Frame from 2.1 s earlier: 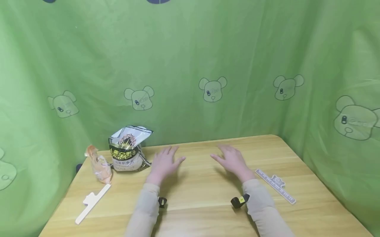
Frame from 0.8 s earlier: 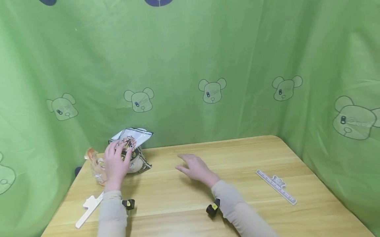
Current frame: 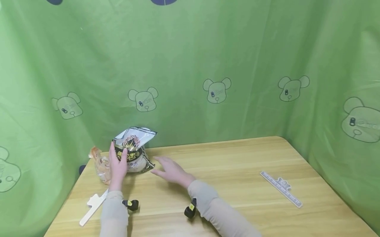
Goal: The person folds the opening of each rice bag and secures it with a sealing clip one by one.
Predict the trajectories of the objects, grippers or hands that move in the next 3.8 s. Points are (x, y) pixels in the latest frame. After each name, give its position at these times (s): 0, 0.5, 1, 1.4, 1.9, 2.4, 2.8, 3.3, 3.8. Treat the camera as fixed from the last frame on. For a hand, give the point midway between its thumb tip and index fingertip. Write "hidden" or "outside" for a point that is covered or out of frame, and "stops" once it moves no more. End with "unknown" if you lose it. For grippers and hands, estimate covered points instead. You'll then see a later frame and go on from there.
large rice bag with black and yellow label: (132, 151) (133, 151) (136, 150) (143, 149) (149, 148) (156, 149) (162, 150) (171, 150) (180, 152)
left hand: (129, 144) (127, 146) (133, 146) (140, 145) (146, 145) (153, 145) (159, 146) (168, 147) (176, 148)
right hand: (162, 162) (155, 157) (153, 157) (161, 155) (170, 155) (177, 155) (183, 155) (192, 156) (201, 158)

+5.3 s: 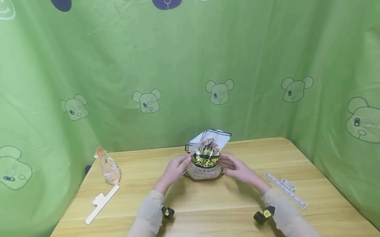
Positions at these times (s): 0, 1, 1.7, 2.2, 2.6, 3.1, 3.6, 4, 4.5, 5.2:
large rice bag with black and yellow label: (206, 156) (223, 159) (233, 161) stops
left hand: (202, 154) (218, 158) (229, 159) (225, 159) (222, 154) (218, 144) (221, 139) (227, 139) (233, 139) (238, 137)
right hand: (230, 161) (248, 165) (259, 165) (260, 165) (263, 161) (261, 143) (247, 129) (242, 133) stops

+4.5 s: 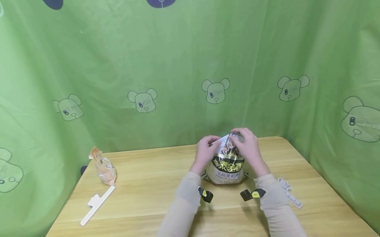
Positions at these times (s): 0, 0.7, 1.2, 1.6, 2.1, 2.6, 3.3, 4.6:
left hand: (230, 139) (234, 136) (225, 141) (220, 144) (219, 145) (212, 149) (192, 161) (135, 179)

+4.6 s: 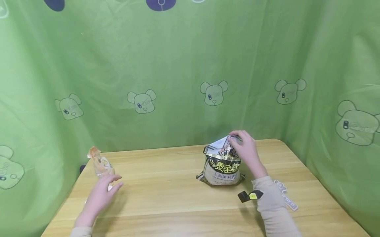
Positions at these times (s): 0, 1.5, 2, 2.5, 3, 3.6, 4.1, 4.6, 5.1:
plain pale lavender sealing clip: hidden (94, 201) (94, 201) (97, 202) (100, 201) (109, 194) (119, 188) (130, 186) (137, 181)
left hand: (133, 178) (107, 194) (106, 197) (108, 195) (112, 191) (122, 186) (131, 182) (143, 181) (149, 177)

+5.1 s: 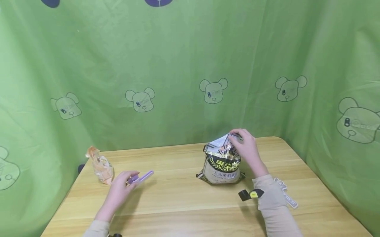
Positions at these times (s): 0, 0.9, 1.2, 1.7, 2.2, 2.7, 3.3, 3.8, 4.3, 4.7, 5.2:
plain pale lavender sealing clip: (137, 181) (152, 169) (156, 165) (163, 160) (168, 155) (177, 151) (185, 149) (190, 148) (191, 147) (193, 148) (196, 149)
left hand: (148, 176) (164, 164) (168, 161) (174, 156) (178, 152) (186, 147) (192, 145) (196, 144) (198, 144) (200, 145) (202, 147)

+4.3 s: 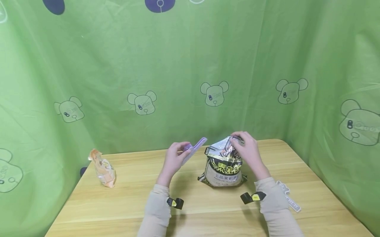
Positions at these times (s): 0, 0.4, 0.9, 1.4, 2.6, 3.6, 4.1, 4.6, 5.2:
plain pale lavender sealing clip: (192, 149) (194, 150) (198, 152) (203, 151) (211, 149) (216, 146) (218, 145) (220, 143) (222, 142)
left hand: (199, 147) (201, 148) (204, 149) (208, 149) (214, 147) (219, 144) (222, 143) (224, 142) (228, 140)
right hand: (240, 136) (240, 136) (240, 137) (240, 137) (240, 136) (240, 136) (245, 132) (250, 133) (250, 134)

